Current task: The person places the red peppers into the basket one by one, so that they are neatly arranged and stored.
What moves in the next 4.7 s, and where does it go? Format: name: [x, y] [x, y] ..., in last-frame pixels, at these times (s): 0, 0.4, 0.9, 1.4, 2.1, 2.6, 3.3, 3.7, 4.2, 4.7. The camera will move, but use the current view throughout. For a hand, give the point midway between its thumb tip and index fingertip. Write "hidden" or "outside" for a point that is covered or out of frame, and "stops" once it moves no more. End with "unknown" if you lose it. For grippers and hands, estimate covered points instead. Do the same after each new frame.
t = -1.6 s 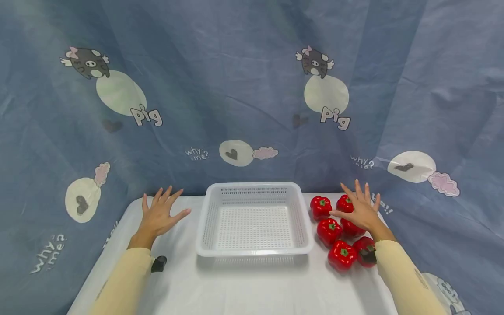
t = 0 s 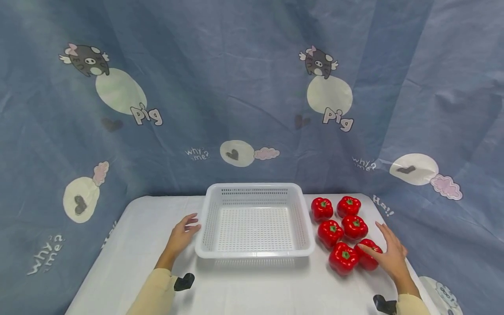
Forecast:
red bell pepper: [369, 254] [369, 254] [369, 253] [369, 253] [370, 251] [376, 247] [373, 232] [357, 220] [340, 209] [322, 202]
right hand: [359, 233] [360, 239] [358, 242] [358, 246] [361, 246] [370, 243] [365, 229] [351, 218] [334, 206] [317, 198]

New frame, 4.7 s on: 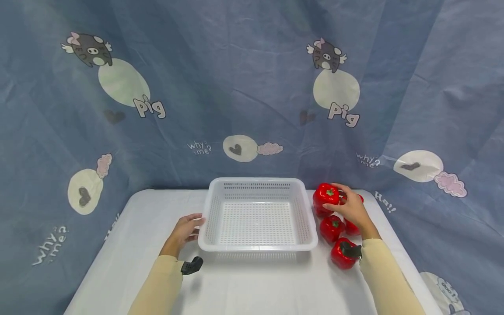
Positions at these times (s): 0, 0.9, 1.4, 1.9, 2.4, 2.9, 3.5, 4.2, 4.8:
red bell pepper: [326, 198] [292, 191] [274, 190] [262, 192] [248, 193] [237, 196] [230, 197] [227, 198] [226, 199]
right hand: [321, 194] [286, 188] [269, 187] [256, 190] [243, 191] [232, 193] [225, 194] [222, 196] [225, 193]

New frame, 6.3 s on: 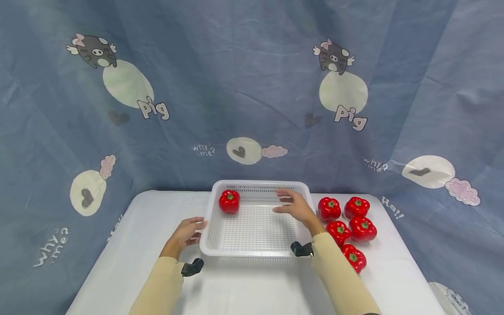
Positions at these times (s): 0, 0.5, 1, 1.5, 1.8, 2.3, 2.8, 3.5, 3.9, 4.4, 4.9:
right hand: [267, 200] [281, 204] [296, 211] [318, 218] [330, 225] [338, 233] [340, 241] [339, 252] stops

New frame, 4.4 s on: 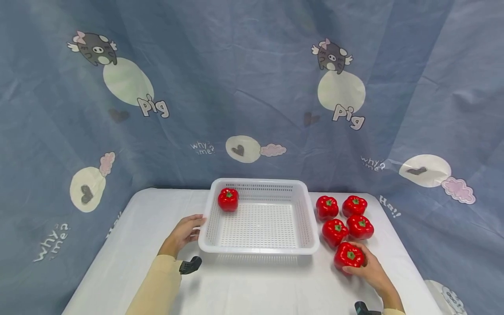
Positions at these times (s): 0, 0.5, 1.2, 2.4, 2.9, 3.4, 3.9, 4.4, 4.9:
red bell pepper: [350, 257] [350, 255] [358, 246] [329, 208] [312, 201] [300, 196] [288, 193] [279, 192] [271, 194]
right hand: [338, 252] [339, 250] [348, 239] [322, 202] [304, 196] [293, 192] [281, 188] [272, 188] [265, 190]

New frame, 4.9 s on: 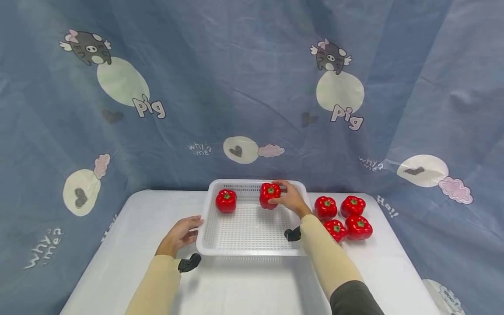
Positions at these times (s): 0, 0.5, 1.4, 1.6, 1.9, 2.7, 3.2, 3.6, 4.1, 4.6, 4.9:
red bell pepper: [270, 195] [261, 198] [250, 200] stops
right hand: [263, 191] [255, 194] [244, 196] [244, 196] [243, 197] [244, 196] [252, 194] [260, 194] [270, 196] [286, 198] [299, 200]

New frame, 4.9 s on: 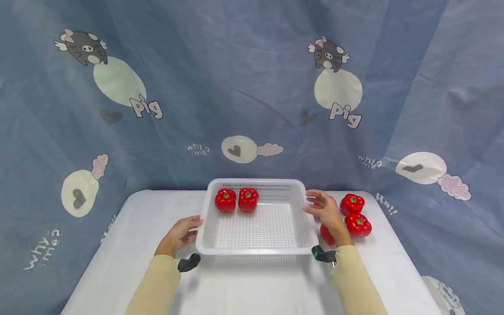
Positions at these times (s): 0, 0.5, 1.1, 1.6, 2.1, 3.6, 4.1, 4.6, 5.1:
right hand: [298, 199] [319, 207] [319, 216] [319, 221] [321, 225] [321, 234] [321, 235] [324, 231] [328, 222]

